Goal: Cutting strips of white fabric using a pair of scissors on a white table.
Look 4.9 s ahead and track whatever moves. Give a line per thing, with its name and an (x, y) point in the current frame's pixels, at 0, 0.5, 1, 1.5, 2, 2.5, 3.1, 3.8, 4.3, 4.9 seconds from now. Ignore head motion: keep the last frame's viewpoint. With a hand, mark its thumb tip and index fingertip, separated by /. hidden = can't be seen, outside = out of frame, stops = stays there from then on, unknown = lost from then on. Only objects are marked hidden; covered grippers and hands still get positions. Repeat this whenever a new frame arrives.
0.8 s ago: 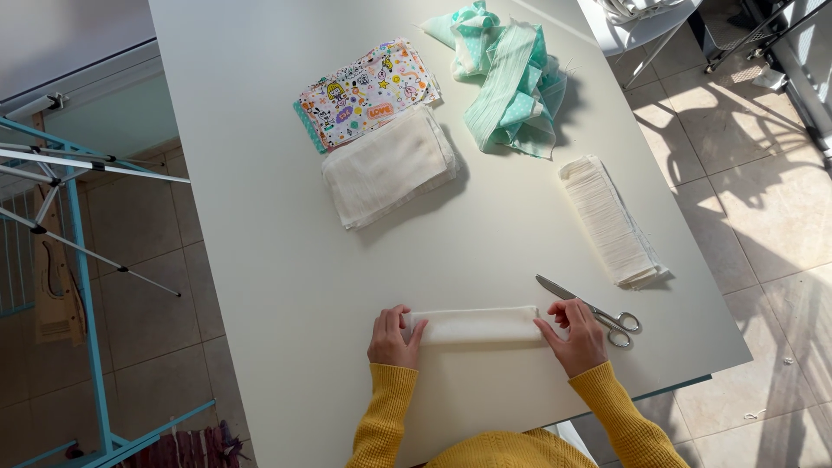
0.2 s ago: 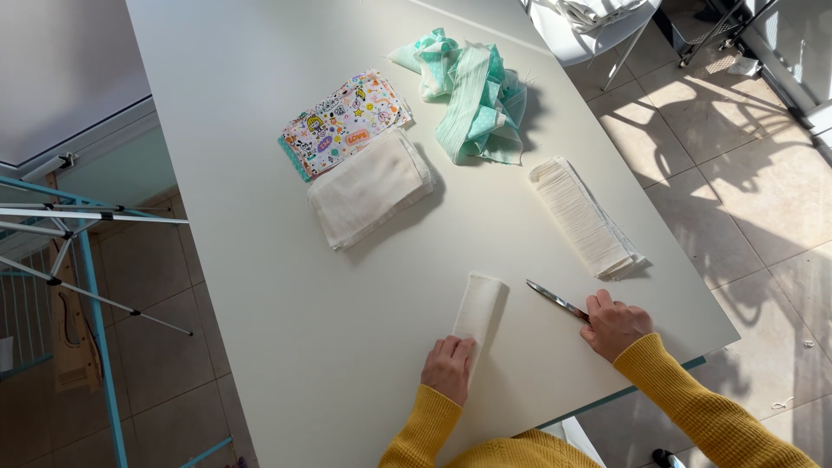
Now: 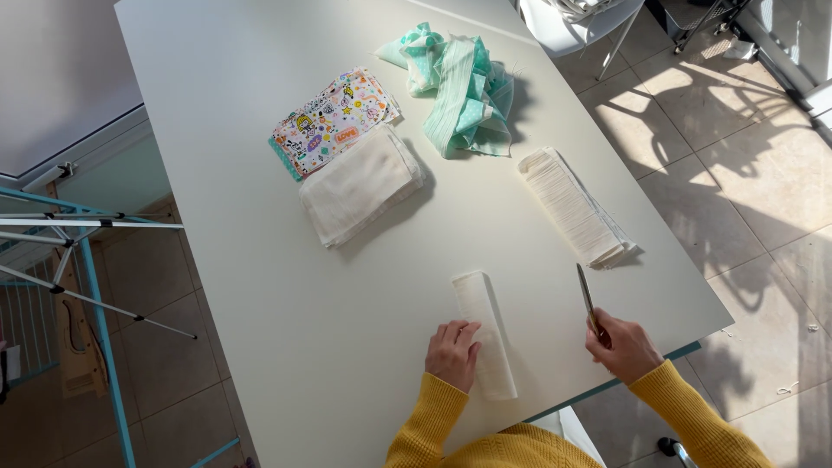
metal scissors: (590, 309) (571, 455) (550, 454) (556, 435) (547, 427) (550, 431) (543, 429) (544, 412) (540, 405) (542, 395)
folded white fabric strip: (486, 335) (502, 331) (525, 336) (522, 335) (521, 334) (525, 346) (527, 357) (524, 360) (522, 358) (520, 366)
left hand: (479, 350)/(478, 328) (503, 385)/(497, 316) (532, 397)/(516, 320) (529, 402)/(510, 315) (529, 402)/(510, 314) (527, 418)/(514, 324) (528, 429)/(517, 332) (527, 432)/(516, 336) (525, 392)/(513, 313) (519, 407)/(514, 323)
right hand: (588, 335)/(592, 334) outside/(554, 455) outside outside/(539, 462) (572, 467)/(542, 465) (585, 467)/(540, 467) (566, 467)/(537, 467) (574, 440)/(533, 441) (558, 439)/(530, 440) (568, 424)/(531, 430)

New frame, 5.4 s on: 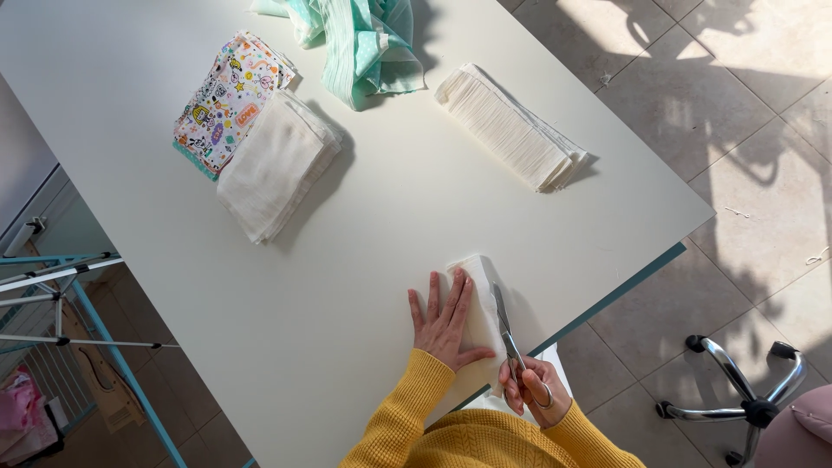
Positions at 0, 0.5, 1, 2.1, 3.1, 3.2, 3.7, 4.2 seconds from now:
metal scissors: (510, 343) (511, 340) (506, 333) (507, 326) (500, 313) (499, 312) (537, 264) (545, 250)
left hand: (493, 365)/(465, 281) (493, 365)/(462, 282) (490, 364)/(462, 281) (489, 368)/(460, 274) (487, 365)/(459, 274) (489, 366)/(459, 274) (466, 315)/(429, 261) (452, 286)/(440, 276)
right hand: (533, 369)/(506, 381) (534, 365)/(506, 378) (521, 354)/(501, 367) (516, 348)/(502, 362) (507, 328)/(497, 344) (505, 329)/(498, 344) (531, 305)/(546, 292) (504, 310)/(503, 261)

